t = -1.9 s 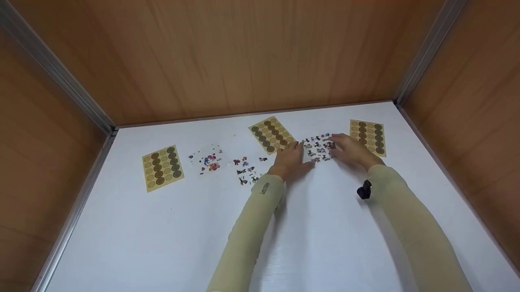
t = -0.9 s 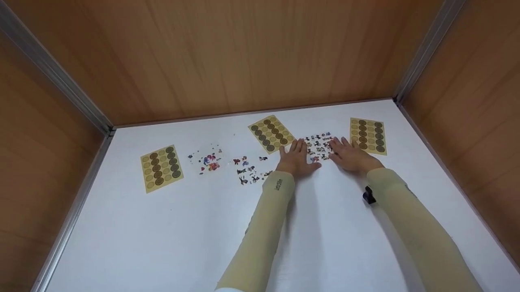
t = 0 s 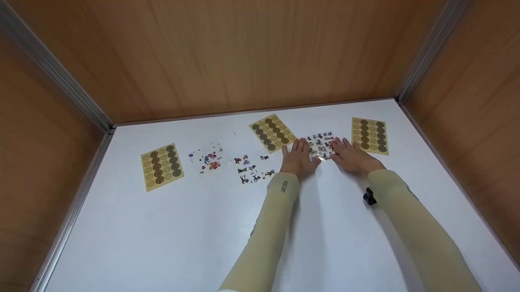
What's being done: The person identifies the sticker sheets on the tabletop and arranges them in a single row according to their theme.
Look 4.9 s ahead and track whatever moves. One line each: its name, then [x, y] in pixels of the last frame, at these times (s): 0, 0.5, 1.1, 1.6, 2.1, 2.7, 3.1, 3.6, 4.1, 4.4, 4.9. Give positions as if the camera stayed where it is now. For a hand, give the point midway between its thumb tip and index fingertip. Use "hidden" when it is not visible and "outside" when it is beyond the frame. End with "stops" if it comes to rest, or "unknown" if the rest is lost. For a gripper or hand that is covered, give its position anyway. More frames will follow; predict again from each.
clear sticker sheet with dense rows of small cartoon characters: [322, 147] [322, 148] [323, 148] [328, 148] [326, 146] [322, 145] [316, 143] [310, 155] [300, 166] [286, 169] [244, 174]
left hand: [309, 149] [310, 151] [312, 154] [312, 154] [310, 152] [304, 149] [300, 142] [294, 154] [283, 164] [268, 166] [224, 172]
right hand: [328, 148] [327, 151] [328, 145] [336, 138] [336, 143] [332, 143] [328, 143] [318, 153] [312, 156] [298, 161] [256, 165]

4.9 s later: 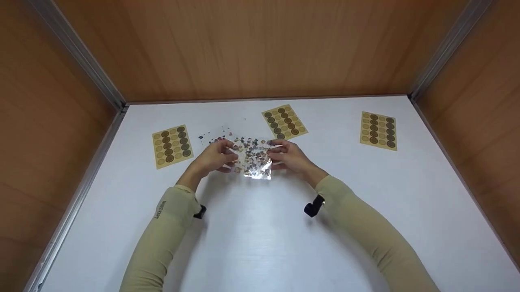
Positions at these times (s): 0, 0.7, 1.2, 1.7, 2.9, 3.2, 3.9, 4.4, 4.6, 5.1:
clear sticker sheet with dense rows of small cartoon characters: [253, 158] [194, 185] [182, 193] stops
left hand: [234, 154] [178, 182] [166, 193] [163, 195] [159, 196] [159, 195] [159, 192] [161, 191] [165, 187] [218, 160]
right hand: [266, 150] [210, 171] [198, 180] [192, 188] [190, 199] [189, 200] [189, 199] [190, 197] [193, 191] [236, 159]

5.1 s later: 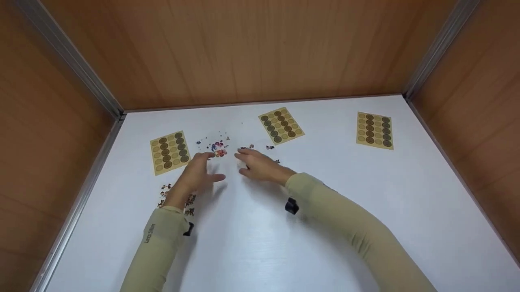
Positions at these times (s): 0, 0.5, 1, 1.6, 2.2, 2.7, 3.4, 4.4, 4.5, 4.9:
left hand: [216, 165] [250, 156] [253, 156] [254, 155] [253, 155] [253, 157] stops
right hand: [233, 163] [272, 150] [271, 154] [268, 153] stops

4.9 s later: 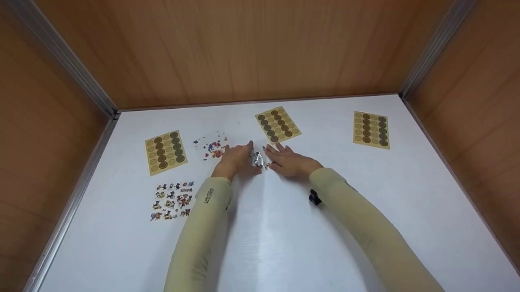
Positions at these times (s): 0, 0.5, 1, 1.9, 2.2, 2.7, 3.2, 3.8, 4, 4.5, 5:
clear sticker sheet with scattered dark cartoon animals: [258, 157] [260, 157] [259, 157] [260, 156] [260, 156] [258, 158] [258, 161] [259, 145] stops
left hand: [254, 156] [255, 155] [255, 155] [255, 155] [255, 153] [256, 150] [255, 151] [251, 140] [250, 139] [246, 145] [243, 151]

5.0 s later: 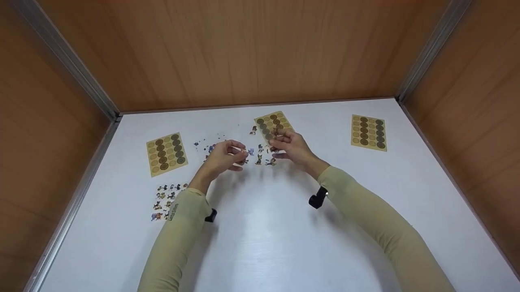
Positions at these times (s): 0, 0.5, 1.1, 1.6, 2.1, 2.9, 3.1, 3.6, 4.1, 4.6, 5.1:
clear sticker sheet with scattered dark cartoon animals: [259, 148] [243, 164] [228, 191] [221, 197] [219, 199] stops
left hand: [243, 152] [224, 172] [210, 196] [202, 200] [199, 209] [199, 208] [198, 207] [198, 209] [199, 209] [198, 184] [201, 161]
right hand: [268, 137] [251, 148] [233, 177] [229, 181] [227, 184] [226, 186] [226, 185] [225, 186] [225, 185] [226, 178] [231, 162]

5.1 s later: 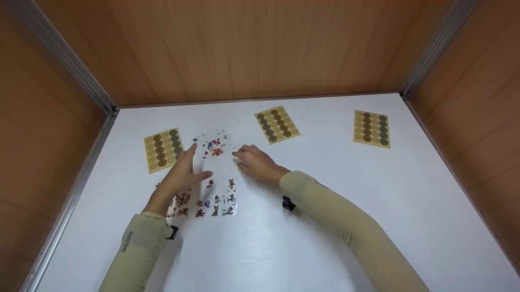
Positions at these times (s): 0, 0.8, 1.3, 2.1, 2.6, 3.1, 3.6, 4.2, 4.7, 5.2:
clear sticker sheet with red and blue designs: [212, 144] [212, 144] [212, 143] [214, 144] [216, 143] [215, 143] [215, 143] [216, 141] [221, 143] [224, 141]
left hand: [199, 158] [200, 145] [201, 146] stops
right hand: [231, 159] [225, 148] [223, 151] unknown

